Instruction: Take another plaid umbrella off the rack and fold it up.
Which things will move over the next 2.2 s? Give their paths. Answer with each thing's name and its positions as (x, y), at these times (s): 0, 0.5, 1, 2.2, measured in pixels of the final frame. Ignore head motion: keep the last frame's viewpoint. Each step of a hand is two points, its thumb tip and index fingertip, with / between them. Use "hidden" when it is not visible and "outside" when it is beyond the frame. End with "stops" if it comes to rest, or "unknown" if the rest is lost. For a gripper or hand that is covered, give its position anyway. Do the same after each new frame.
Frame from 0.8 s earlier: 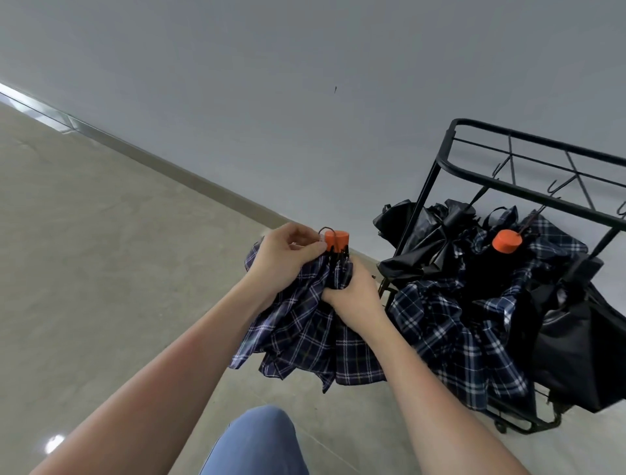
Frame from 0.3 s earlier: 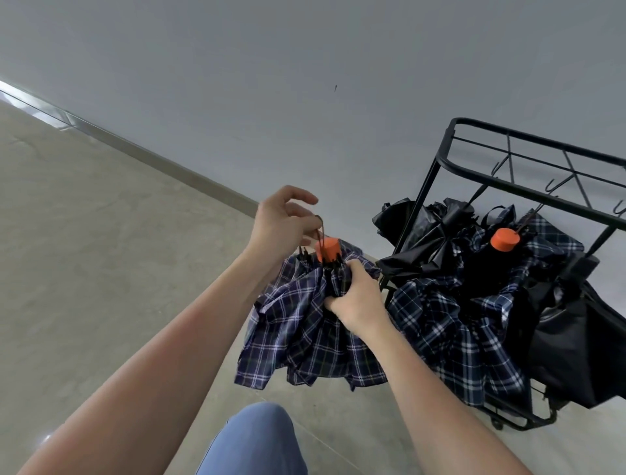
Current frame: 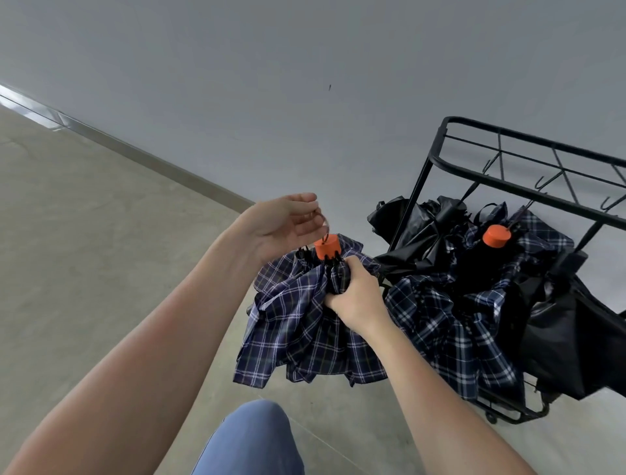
purple plaid umbrella with orange handle: (309, 315) (373, 333) (561, 412) (622, 348)
left hand: (318, 210)/(316, 199) (425, 224)/(433, 199) outside outside
right hand: (323, 295)/(334, 275) (379, 300)/(386, 278) (586, 377)/(614, 371) outside

